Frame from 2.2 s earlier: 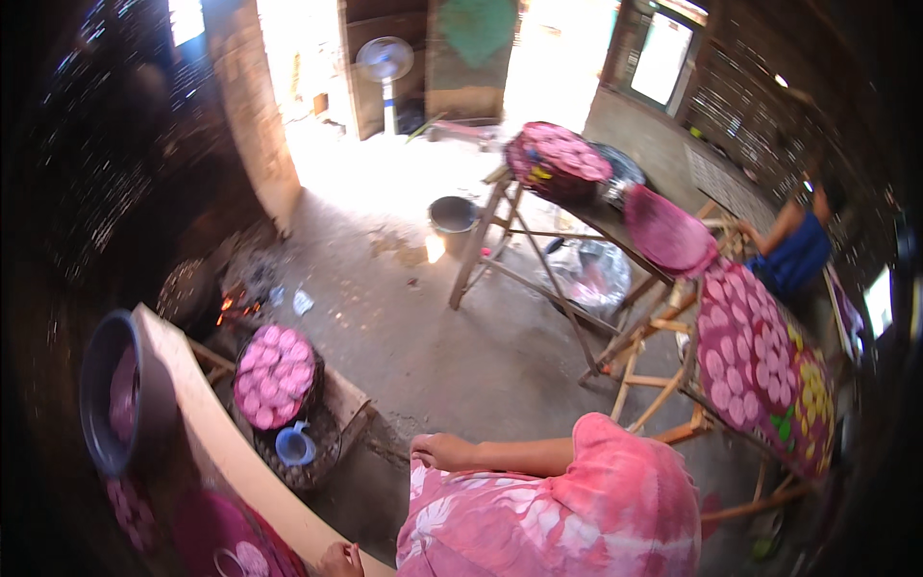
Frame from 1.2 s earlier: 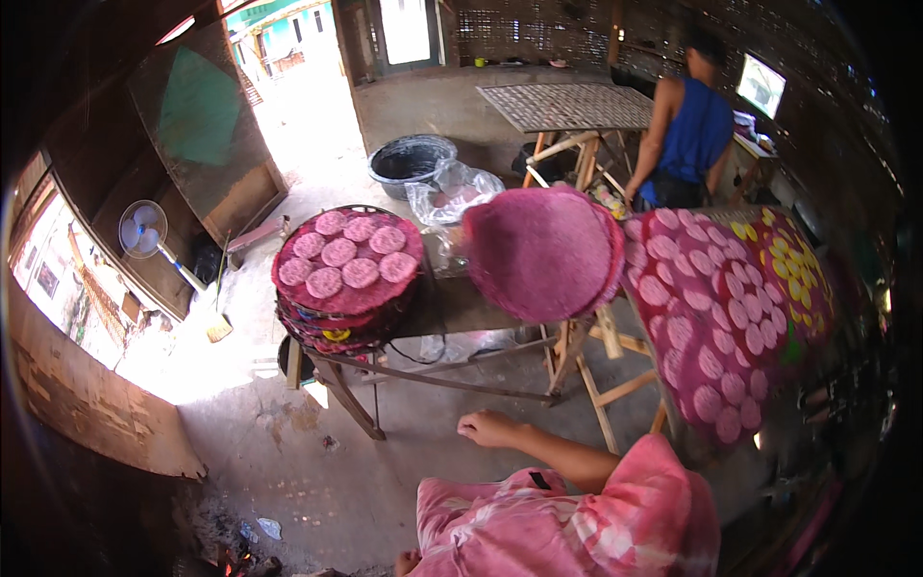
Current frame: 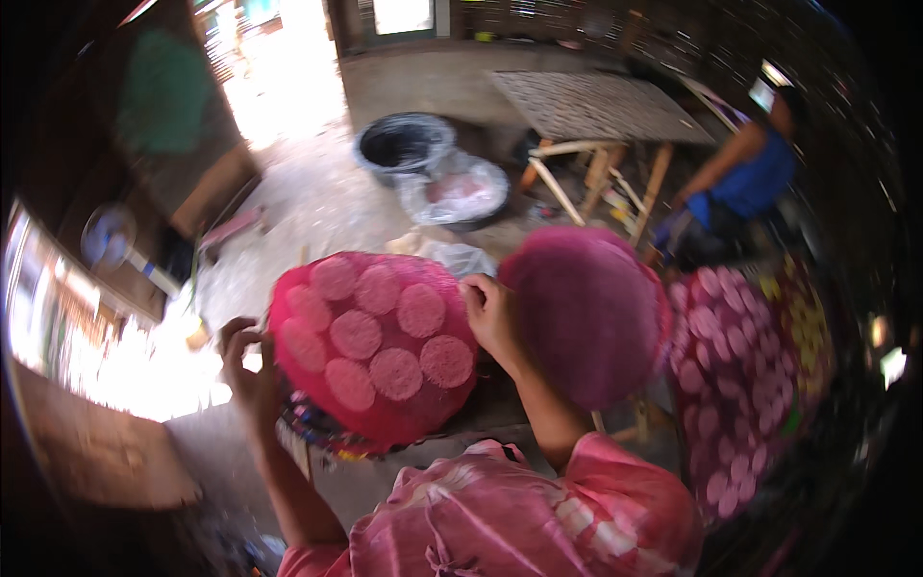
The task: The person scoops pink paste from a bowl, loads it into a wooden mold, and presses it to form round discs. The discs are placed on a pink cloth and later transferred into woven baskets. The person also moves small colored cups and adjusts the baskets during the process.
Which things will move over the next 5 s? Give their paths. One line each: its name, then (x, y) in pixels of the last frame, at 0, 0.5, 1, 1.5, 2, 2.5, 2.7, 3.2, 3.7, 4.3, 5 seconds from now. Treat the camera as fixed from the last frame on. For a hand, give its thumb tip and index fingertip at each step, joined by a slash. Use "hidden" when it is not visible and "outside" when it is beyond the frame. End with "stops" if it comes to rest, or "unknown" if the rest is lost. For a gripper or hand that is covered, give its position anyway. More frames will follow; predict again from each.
dark pink cloth with discs: (375, 340) (754, 312) (720, 345) stops
woven bamboo tray: hidden (353, 348) (353, 348) (351, 352) (564, 290) (549, 325) stops
small blue cup: hidden hidden hidden (332, 412) (330, 419) (292, 439) (296, 471) (477, 430) (487, 399) stops
small green cup: hidden hidden hidden (407, 317) (407, 317) (404, 318) (406, 309) (402, 309) (398, 309) (414, 299) (332, 263)
left hand: (266, 340)/(262, 345) (690, 209)/(683, 190) (311, 347)/(290, 328) (324, 455)/(299, 444) (348, 429)/(307, 405) (315, 434)/(276, 429) (318, 464)/(277, 459) (493, 441)/(469, 405) (500, 419)/(487, 384) (402, 348)/(386, 331) (353, 428)/(327, 411)
right hand: (463, 286)/(466, 281) (826, 357)/(831, 359) (488, 330)/(487, 323) (418, 261)/(415, 266) (632, 252)/(626, 248) (419, 324)/(411, 290) (404, 318)/(399, 302) (391, 310)/(393, 297) (398, 328)/(393, 306) (404, 299)/(405, 291) (322, 280)/(320, 260)

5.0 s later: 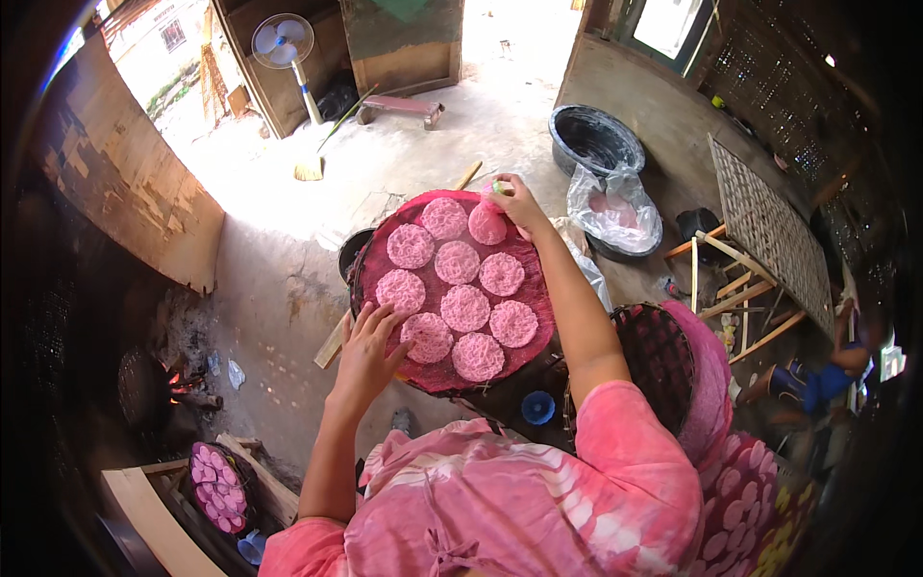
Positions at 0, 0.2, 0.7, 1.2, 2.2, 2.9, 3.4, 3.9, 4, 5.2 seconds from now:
dark pink cloth with discs: (456, 288) (456, 288) (456, 288) (456, 288) (470, 289) (744, 544) (727, 493) stops
woven bamboo tray: hidden hidden hidden hidden hidden (461, 285) (461, 285) (486, 270) (503, 271) (641, 372)
small green cup: (502, 189) (496, 191) (567, 236) (534, 398) stops
small pink cup: (490, 211) (485, 209) (554, 246) hidden hidden hidden hidden hidden hidden hidden
small olive-yellow cup: hidden hidden hidden hidden hidden hidden hidden (506, 330) (502, 331) (372, 363)
small coral red cup: hidden hidden hidden hidden hidden hidden hidden (427, 209) (427, 209) (459, 204)
left hand: (415, 340)/(404, 308) (475, 296)/(468, 253) (507, 258)/(499, 225) (367, 274)/(356, 253) (406, 208)/(405, 212) (762, 402)/(786, 368) (351, 282)/(331, 253) (381, 326)/(376, 287) (391, 332)/(386, 289) (408, 361)/(371, 334)
right hand: (482, 196)/(489, 178) (483, 201)/(492, 179) (557, 246)/(556, 229) (530, 412)/(529, 380) (549, 313)/(551, 313) outside (551, 311)/(560, 303) (601, 288)/(605, 277) (614, 292)/(619, 280) (460, 188)/(466, 181)

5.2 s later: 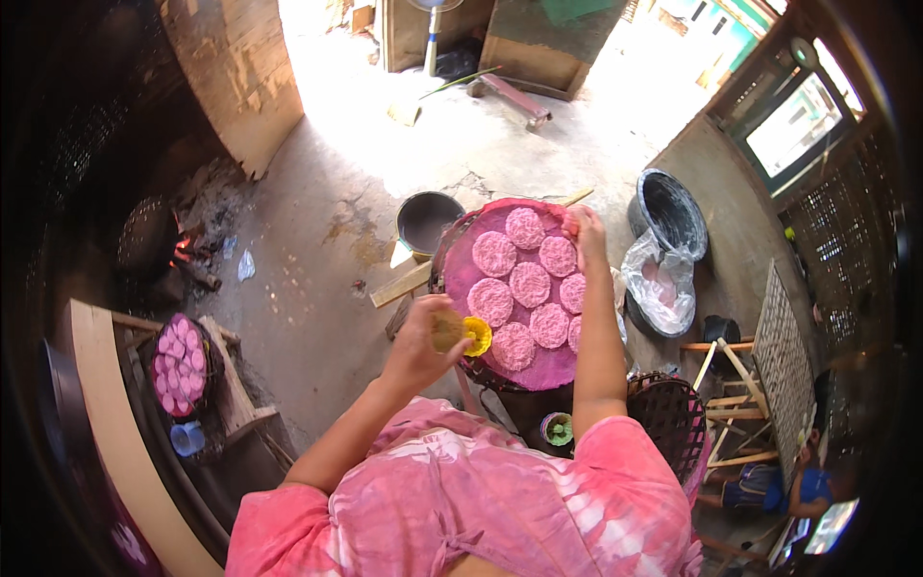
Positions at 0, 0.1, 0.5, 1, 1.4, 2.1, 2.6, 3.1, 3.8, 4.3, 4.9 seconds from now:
pink cloth with discs: (519, 293) (519, 293) (519, 293) (519, 293) (519, 293) (519, 293) (531, 291) (726, 459) (702, 552) (702, 552) hidden
woven bamboo tray: hidden hidden hidden hidden hidden hidden hidden (550, 310) (550, 310) (522, 297) (541, 303)
small olive-yellow cup: (446, 330) (471, 334) (484, 339) (557, 414) (554, 422) hidden hidden hidden hidden hidden hidden
small coral red cup: (573, 224) (581, 223) (511, 336) (575, 413) (568, 424) (565, 429) (565, 429) (565, 429) (565, 429) (550, 425) (564, 419)
left hand: (472, 342)/(453, 303) (485, 352)/(474, 308) (492, 369)/(494, 303) (559, 440)/(582, 374) (545, 439)/(573, 391) (466, 269)/(460, 238) (459, 249)/(454, 244) (707, 359)/(703, 366) (510, 254)/(510, 222) (446, 280)/(439, 269) (489, 262)/(471, 248)
right hand: (570, 208)/(573, 204) (581, 210)/(584, 206) (502, 355)/(513, 313) (552, 437)/(569, 395) (554, 442)/(572, 405) (607, 340)/(612, 334) (613, 306)/(614, 307) (730, 544)/(731, 541) (584, 446)/(611, 422) (545, 439)/(547, 406) (548, 423)/(575, 389)

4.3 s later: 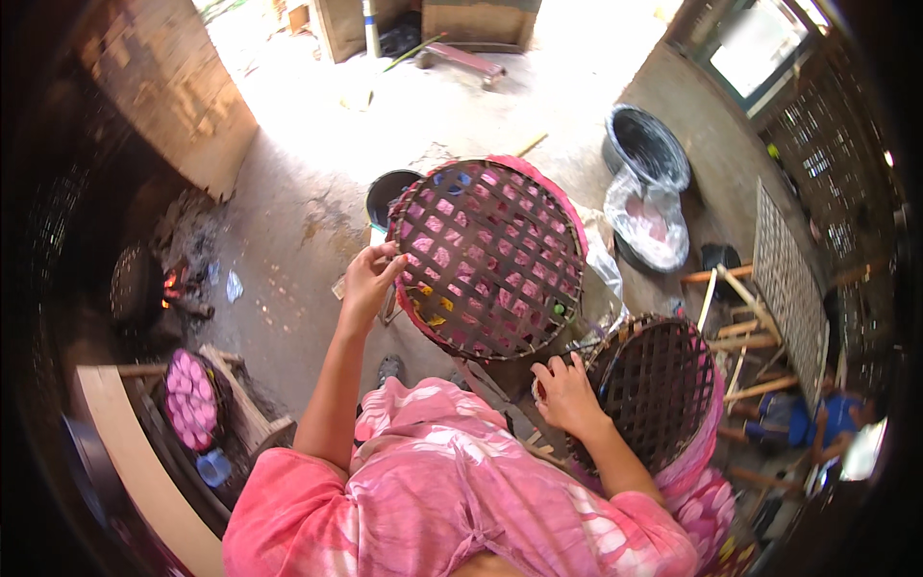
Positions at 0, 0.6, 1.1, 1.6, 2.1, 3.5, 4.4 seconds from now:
woven bamboo tray: (486, 260) (498, 264) (567, 201) (599, 175) (625, 175) (686, 187) (717, 242)
small green cup: (560, 307) (560, 307) (560, 307) (560, 307) (560, 307) (560, 307) (432, 315)
small yellow cup: (428, 303) (428, 303) (428, 303) (428, 303) (428, 303) (428, 303) (443, 327)
left hand: (403, 259)/(394, 249) (432, 232)/(414, 221) (528, 144)/(513, 145) (538, 237)/(525, 195) (541, 227)/(524, 194) (567, 261)/(568, 220) (446, 327)/(450, 290)
right hand: (542, 403)/(537, 369) (538, 386)/(563, 346) (612, 277)/(616, 267) (649, 235)/(639, 235) (674, 226)/(662, 226) (744, 251)/(737, 243) (755, 311)/(752, 302)

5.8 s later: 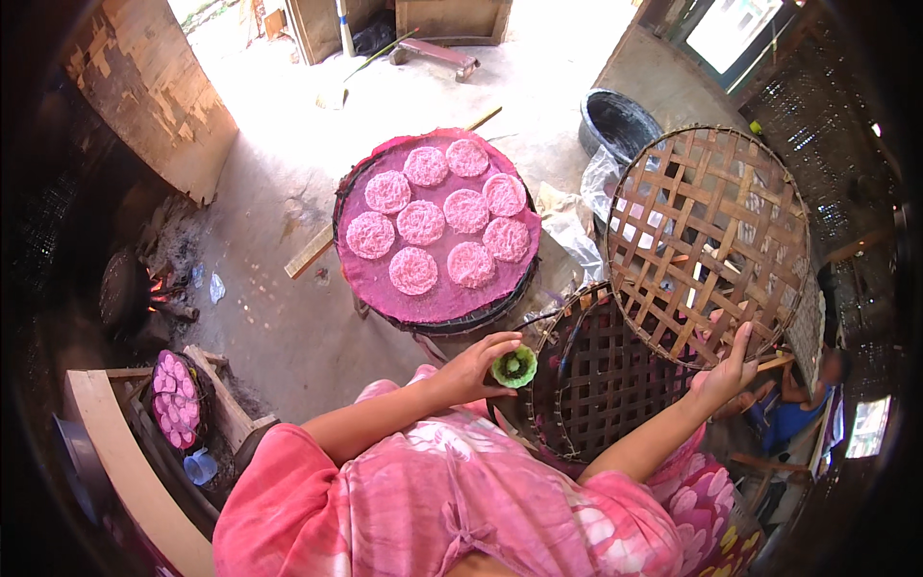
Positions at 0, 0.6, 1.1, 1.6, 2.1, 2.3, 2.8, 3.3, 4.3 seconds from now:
woven bamboo tray: (708, 248) (667, 254) (147, 321) (82, 457) hidden hidden outside outside hidden
small green cup: (513, 366) (406, 353) (236, 497) (217, 550) outside outside hidden hidden hidden
small yellow cup: hidden (417, 365) (255, 488) (231, 539) outside outside outside outside hidden
left hand: (516, 395)/(522, 342) (431, 386)/(391, 345) (258, 492)/(227, 496) (220, 534)/(218, 553) outside outside unknown
right hand: (749, 326)/(746, 314) (736, 337)/(736, 318) (221, 291)/(246, 255) (82, 437)/(81, 432) unknown

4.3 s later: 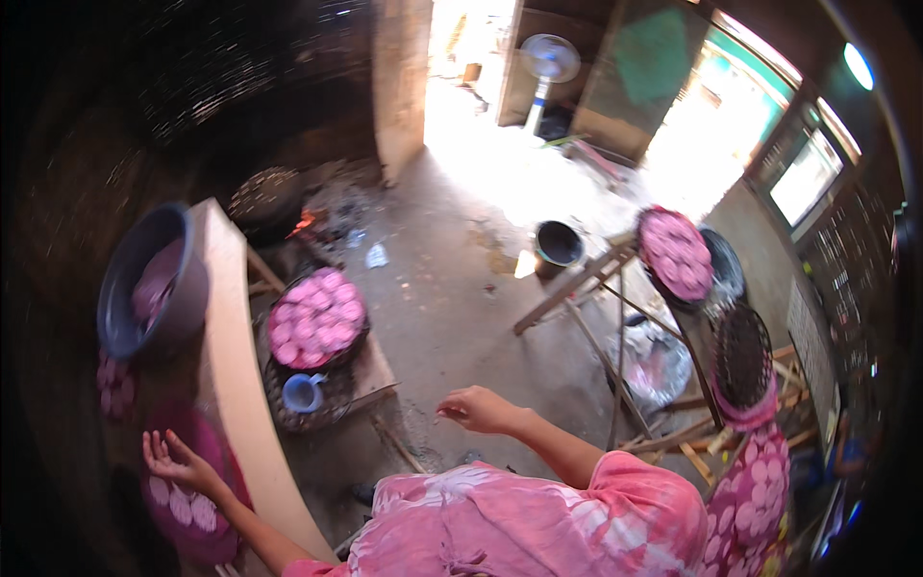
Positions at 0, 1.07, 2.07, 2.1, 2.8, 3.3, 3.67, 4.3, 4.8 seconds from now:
pink cloth with discs: (675, 254) (665, 264) (778, 295) (789, 307) (796, 391) hidden hidden hidden hidden
woven bamboo tray: hidden hidden (682, 248) (682, 248) (682, 248) (675, 250) (723, 229) (757, 265) (757, 265)
small orange cup: hidden hidden hidden hidden hidden (641, 257) (647, 258) (646, 259) (622, 266)
small blue cup: hidden hidden hidden hidden (702, 274) (702, 274) (702, 274) (702, 274) (685, 231)
left hand: (169, 435)/(151, 439) (644, 275)/(633, 285) (751, 259)/(747, 263) (760, 274)/(757, 276) (661, 264)/(661, 259) (643, 286)/(643, 274) (647, 275)/(645, 252) (648, 273)/(645, 245) (632, 275)/(611, 253)
right hand: (445, 414)/(442, 411) (707, 274)/(707, 277) (800, 310)/(801, 309) (811, 334)/(812, 334) (708, 283)/(711, 278) (674, 262)/(684, 255) (716, 255)/(716, 253) (725, 291)/(731, 281) (683, 240)/(686, 226)

